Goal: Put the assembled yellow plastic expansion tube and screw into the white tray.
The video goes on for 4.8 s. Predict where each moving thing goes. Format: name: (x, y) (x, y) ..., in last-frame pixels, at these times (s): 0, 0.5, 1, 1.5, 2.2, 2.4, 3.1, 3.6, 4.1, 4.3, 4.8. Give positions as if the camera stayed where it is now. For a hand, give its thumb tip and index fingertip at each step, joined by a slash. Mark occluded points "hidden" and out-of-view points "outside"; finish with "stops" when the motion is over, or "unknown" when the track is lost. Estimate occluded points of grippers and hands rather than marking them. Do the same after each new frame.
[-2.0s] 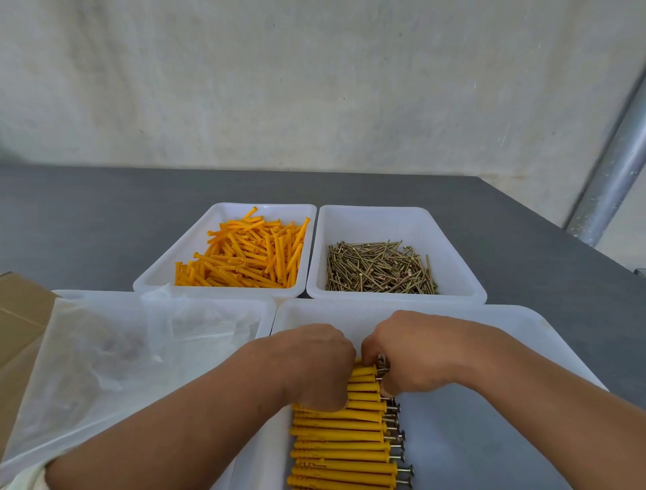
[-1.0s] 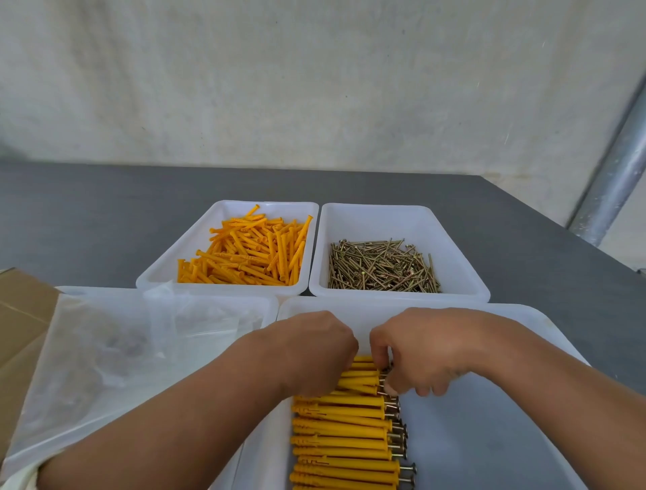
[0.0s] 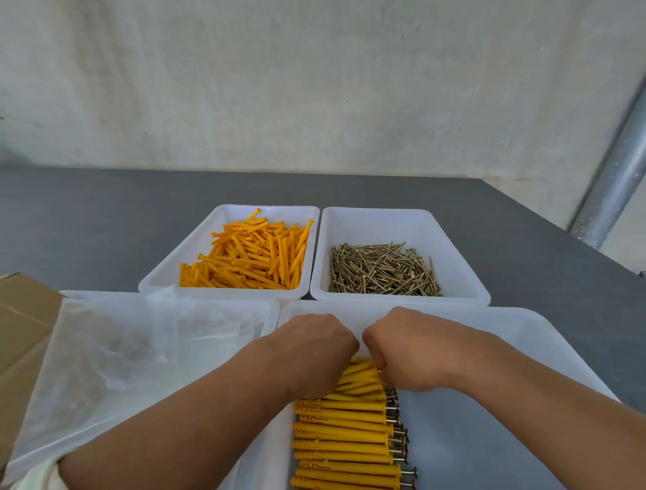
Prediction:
yellow plastic expansion tube: hidden hidden hidden hidden hidden hidden (224, 226) (292, 231) (298, 262) (295, 263) (300, 265)
long metal screw: hidden hidden hidden hidden hidden hidden hidden (378, 246) (361, 246) (359, 241) (364, 237)
left hand: (337, 352)/(343, 357) (332, 361)/(343, 360) (315, 284)/(333, 286) (238, 273)/(248, 262) (243, 271)/(243, 268) (237, 269)/(241, 270) (240, 227)/(227, 228) (282, 212)/(282, 210) (293, 252)/(296, 255) (291, 255)/(294, 257) (297, 259)/(297, 260)
right hand: (395, 363)/(387, 363) (386, 384)/(391, 379) (381, 277)/(386, 287) (394, 287)/(397, 285) (395, 284)/(399, 289) (395, 282)/(397, 288) (394, 255)/(395, 264) (374, 247)/(373, 246) (379, 215)/(374, 212) (380, 213)/(378, 209) (382, 215)/(383, 208)

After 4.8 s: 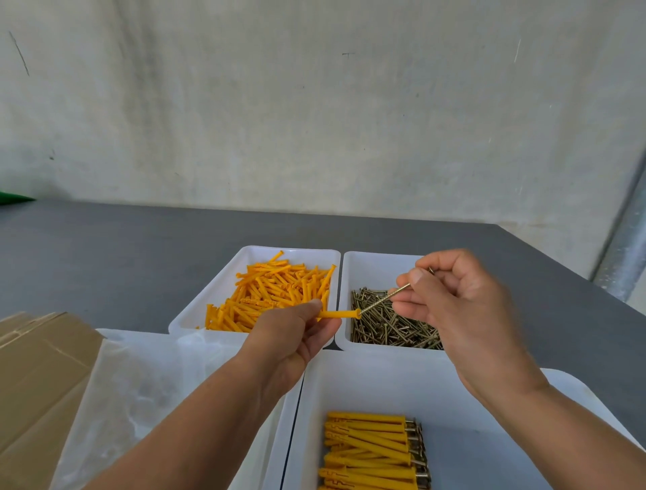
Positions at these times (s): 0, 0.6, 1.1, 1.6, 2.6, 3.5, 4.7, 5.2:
yellow plastic expansion tube: (327, 314) (331, 306) (352, 324) (369, 409) (388, 416) (385, 419) (390, 430) (386, 428)
left hand: (325, 308)/(325, 309) (323, 299)/(323, 303) (348, 304)/(340, 312) (363, 373)/(380, 377) (372, 426)/(370, 418) (363, 414)/(368, 409) (366, 428)/(378, 426) (363, 424)/(375, 410)
right hand: (412, 271)/(414, 266) (397, 289)/(395, 304) (380, 327)/(379, 342) (389, 389)/(390, 400) (419, 424)/(443, 450) (430, 448)/(448, 458) (431, 441)/(449, 452) (416, 439)/(443, 453)

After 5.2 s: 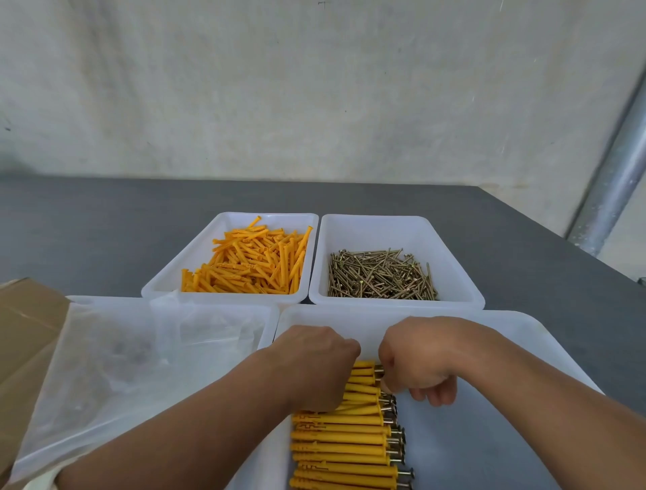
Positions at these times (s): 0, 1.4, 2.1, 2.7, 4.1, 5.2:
yellow plastic expansion tube: hidden hidden hidden hidden (292, 214) (291, 271)
left hand: (335, 369)/(347, 357) (332, 332)/(350, 327) (281, 268)/(289, 252) (282, 275)/(288, 267) (292, 215)/(294, 212) (288, 263)/(291, 261)
right hand: (384, 379)/(410, 390) (399, 277)/(402, 292) (389, 292)/(386, 291) (398, 284)/(382, 292) (408, 271)/(390, 280) (377, 245)/(370, 239)

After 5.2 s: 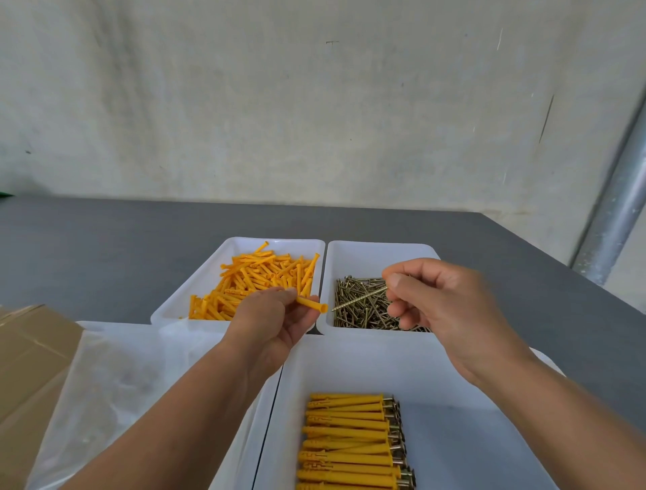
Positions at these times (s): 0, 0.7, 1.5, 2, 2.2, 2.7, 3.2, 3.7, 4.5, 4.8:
yellow plastic expansion tube: (300, 300) (310, 303) (319, 300) (329, 304) (334, 306) (341, 310) (342, 315) (341, 377) (343, 414) (340, 393)
long metal screw: (365, 296) (374, 292) (369, 297) (368, 306) (370, 308) hidden hidden hidden hidden hidden
left hand: (297, 293)/(300, 290) (308, 297)/(311, 299) (315, 294)/(316, 296) (321, 295)/(324, 301) (324, 298)/(327, 303) (330, 297)/(330, 303) (333, 300)/(328, 303) (336, 304)/(322, 312) (281, 323)/(268, 324) (245, 328)/(240, 329)
right hand: (387, 279)/(379, 274) (389, 280)/(382, 278) (383, 283)/(380, 284) (379, 294)/(370, 298) (378, 297)/(368, 299) (376, 304)/(363, 306) (367, 315)/(368, 323) (379, 383)/(377, 385) (378, 407)/(369, 399) (376, 386)/(370, 384)

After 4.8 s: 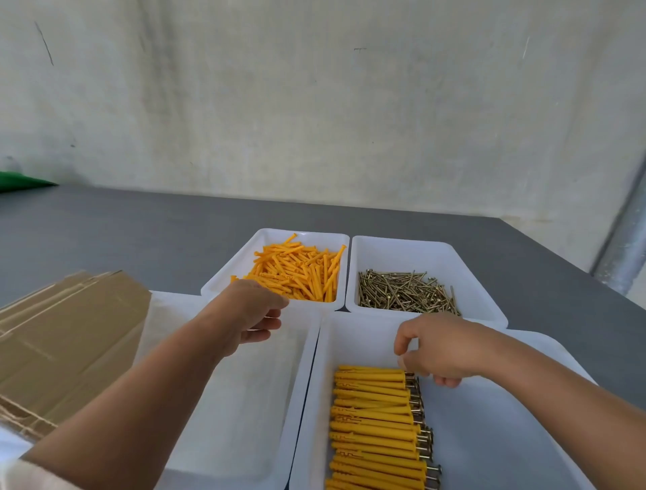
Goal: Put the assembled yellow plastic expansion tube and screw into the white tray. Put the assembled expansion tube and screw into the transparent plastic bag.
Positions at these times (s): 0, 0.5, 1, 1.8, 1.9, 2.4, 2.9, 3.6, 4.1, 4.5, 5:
transparent plastic bag: hidden hidden hidden hidden hidden (254, 340) (254, 340) (258, 323) (305, 288) (341, 286) (362, 300)
left hand: (286, 301)/(281, 302) (279, 316)/(288, 289) (292, 312)/(304, 292) (297, 297)/(308, 279) (298, 295)/(309, 276) (281, 283)/(300, 262) (281, 301)/(300, 291) (289, 270)/(299, 272) (297, 221)/(303, 220) (319, 216)/(328, 218) (375, 226)/(401, 231)
right hand: (400, 357)/(394, 355) (380, 324)/(386, 297) (383, 322)/(386, 311) (381, 310)/(386, 304) (380, 307)/(385, 301) (382, 309)/(383, 289) (372, 304)/(366, 290) (374, 304)/(365, 304) (370, 279)/(363, 291) (369, 275)/(364, 285) (411, 233)/(372, 271)

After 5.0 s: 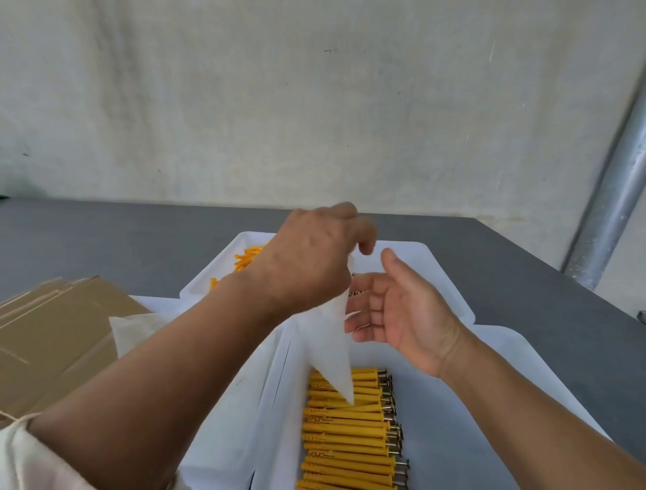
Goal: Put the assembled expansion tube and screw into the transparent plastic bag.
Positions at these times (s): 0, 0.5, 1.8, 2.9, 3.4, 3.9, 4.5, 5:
transparent plastic bag: (325, 328) (369, 306) (332, 296) (339, 325) (332, 326) stops
left hand: (336, 244)/(367, 248) (349, 301)/(396, 279) (295, 269)/(302, 278) (367, 377)/(341, 274) (365, 371)/(339, 280) stops
right hand: (378, 249)/(338, 292) (369, 297)/(357, 299) (380, 303)/(367, 293) (356, 301)/(355, 301) (337, 319)/(337, 326) (374, 354)/(369, 348) (374, 370)/(370, 367) (371, 375)/(369, 366)

